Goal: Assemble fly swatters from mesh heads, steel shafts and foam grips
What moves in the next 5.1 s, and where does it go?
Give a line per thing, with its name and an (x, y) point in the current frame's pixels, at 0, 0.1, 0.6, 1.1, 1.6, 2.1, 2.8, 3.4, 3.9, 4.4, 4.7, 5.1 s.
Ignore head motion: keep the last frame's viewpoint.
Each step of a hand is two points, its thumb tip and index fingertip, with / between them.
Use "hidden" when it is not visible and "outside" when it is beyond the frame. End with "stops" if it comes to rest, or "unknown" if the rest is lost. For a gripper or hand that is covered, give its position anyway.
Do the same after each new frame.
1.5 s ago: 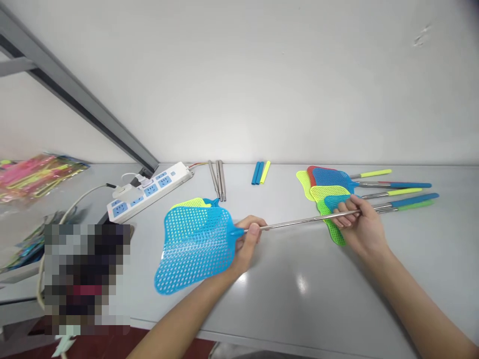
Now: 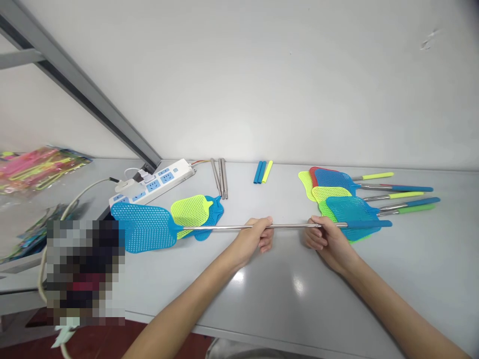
blue fly swatter with telescopic steel shaft: (249, 227) (248, 228) (245, 224) (248, 223) (249, 217) (249, 215) (253, 213) (250, 219) (246, 224) stops
left hand: (273, 219)/(260, 236) (274, 220)/(260, 235) (266, 218)/(250, 231) (262, 215)/(247, 229) (255, 212)/(239, 226) (250, 210)/(233, 224) (247, 206)/(234, 223) (258, 212)/(245, 230) (266, 216)/(255, 237) stops
right hand: (311, 215)/(321, 236) (313, 215)/(323, 235) (317, 212)/(329, 230) (321, 211)/(334, 230) (329, 207)/(342, 227) (334, 206)/(350, 225) (331, 206)/(342, 224) (321, 209)/(329, 228) (313, 213)/(319, 235) stops

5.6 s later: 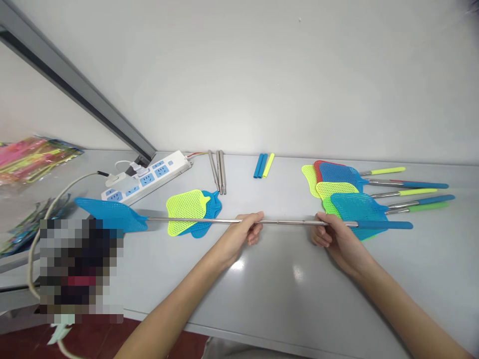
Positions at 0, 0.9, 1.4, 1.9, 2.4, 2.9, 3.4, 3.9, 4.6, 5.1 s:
blue fly swatter with telescopic steel shaft: (243, 220) (246, 222) (244, 223) (243, 225) (240, 227) stops
left hand: (263, 214)/(252, 236) (264, 214)/(255, 237) (265, 214)/(257, 238) (265, 214)/(261, 239) (265, 217)/(265, 241) (267, 218)/(269, 244) stops

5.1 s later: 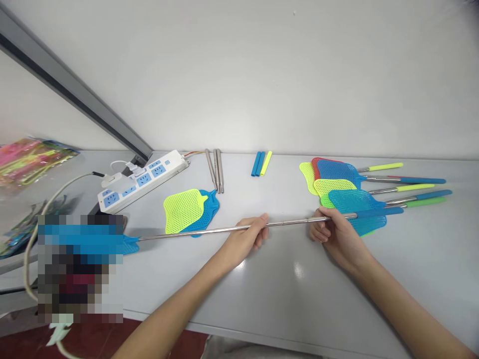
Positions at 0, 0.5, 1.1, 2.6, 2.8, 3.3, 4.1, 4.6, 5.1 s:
left hand: (264, 218)/(266, 242) (264, 218)/(266, 243) (265, 218)/(267, 242) (266, 219)/(268, 244) (267, 219)/(268, 244) (266, 221)/(268, 244) (266, 217)/(256, 240) (265, 216)/(253, 238) (261, 214)/(244, 231)
right hand: (320, 207)/(327, 227) (320, 207)/(327, 227) (320, 207)/(327, 227) (321, 206)/(328, 227) (321, 206)/(328, 227) (321, 207)/(329, 227) (324, 212)/(335, 231) (332, 207)/(342, 227) (342, 202)/(354, 223)

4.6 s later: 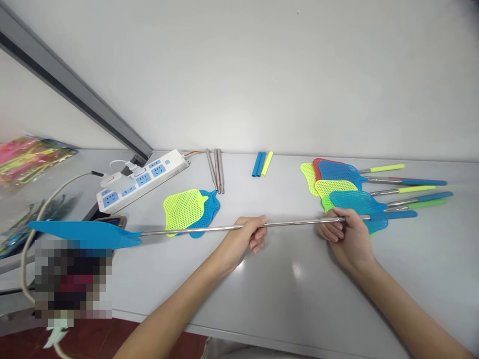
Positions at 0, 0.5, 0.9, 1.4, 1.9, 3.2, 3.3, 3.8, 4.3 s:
blue fly swatter with telescopic steel shaft: (237, 227) (239, 225) (229, 215) (226, 235) (228, 239) (228, 226) (229, 222) (228, 225) (229, 230)
left hand: (267, 217)/(254, 239) (262, 215)/(246, 232) (251, 208)/(235, 228) (272, 221)/(269, 251) (279, 232)/(269, 253) (260, 221)/(240, 235) (254, 218)/(236, 233) (263, 217)/(249, 241) (271, 219)/(264, 251)
right hand: (333, 208)/(344, 228) (344, 204)/(356, 224) (344, 203)/(356, 224) (329, 207)/(338, 232) (303, 226)/(318, 250) (321, 214)/(343, 234) (324, 212)/(344, 232) (317, 217)/(333, 241) (311, 218)/(323, 244)

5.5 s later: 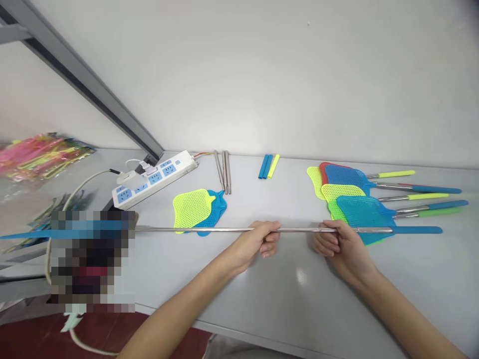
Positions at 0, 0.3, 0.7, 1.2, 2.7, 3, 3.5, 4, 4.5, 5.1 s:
blue fly swatter with telescopic steel shaft: (237, 229) (241, 229) (246, 229) (253, 228) (266, 212) (270, 201) (311, 226) (327, 219) (326, 222) (341, 241)
left hand: (279, 224)/(265, 240) (280, 223)/(264, 237) (282, 223)/(266, 237) (282, 223)/(268, 239) (255, 203)/(256, 225) (235, 192)/(239, 210) (270, 214)/(277, 240) (235, 192)/(245, 202) (235, 192)/(241, 205) (278, 223)/(276, 255)
right hand: (323, 220)/(338, 244) (329, 218)/(346, 240) (337, 216)/(355, 237) (338, 216)/(356, 236) (356, 207)/(369, 229) (361, 207)/(372, 229) (330, 213)/(338, 236) (336, 210)/(345, 231) (338, 211)/(347, 233) (318, 222)/(325, 251)

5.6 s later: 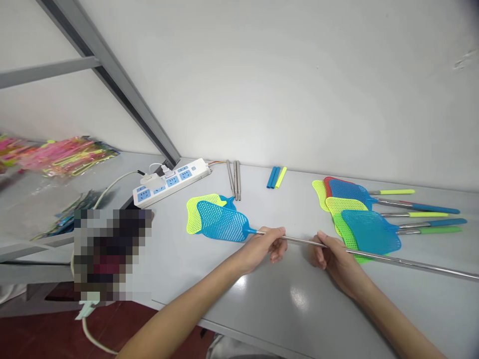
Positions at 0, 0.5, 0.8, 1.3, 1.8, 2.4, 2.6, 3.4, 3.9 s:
blue fly swatter with telescopic steel shaft: (344, 250) (341, 240) (340, 242) (340, 254) (341, 257) (343, 249) (341, 243) (338, 248) (338, 260)
left hand: (285, 229)/(279, 257) (277, 224)/(270, 247) (282, 229)/(270, 246) (286, 239)/(275, 254) (293, 243)/(283, 264) (271, 220)/(273, 244) (266, 218)/(269, 242) (271, 226)/(269, 252) (281, 230)/(275, 256)
right hand: (318, 233)/(322, 262) (331, 224)/(336, 250) (328, 226)/(339, 255) (319, 235)/(329, 267) (313, 238)/(320, 271) (317, 231)/(325, 256) (325, 227)/(331, 252) (322, 232)/(329, 265) (309, 241)/(312, 273)

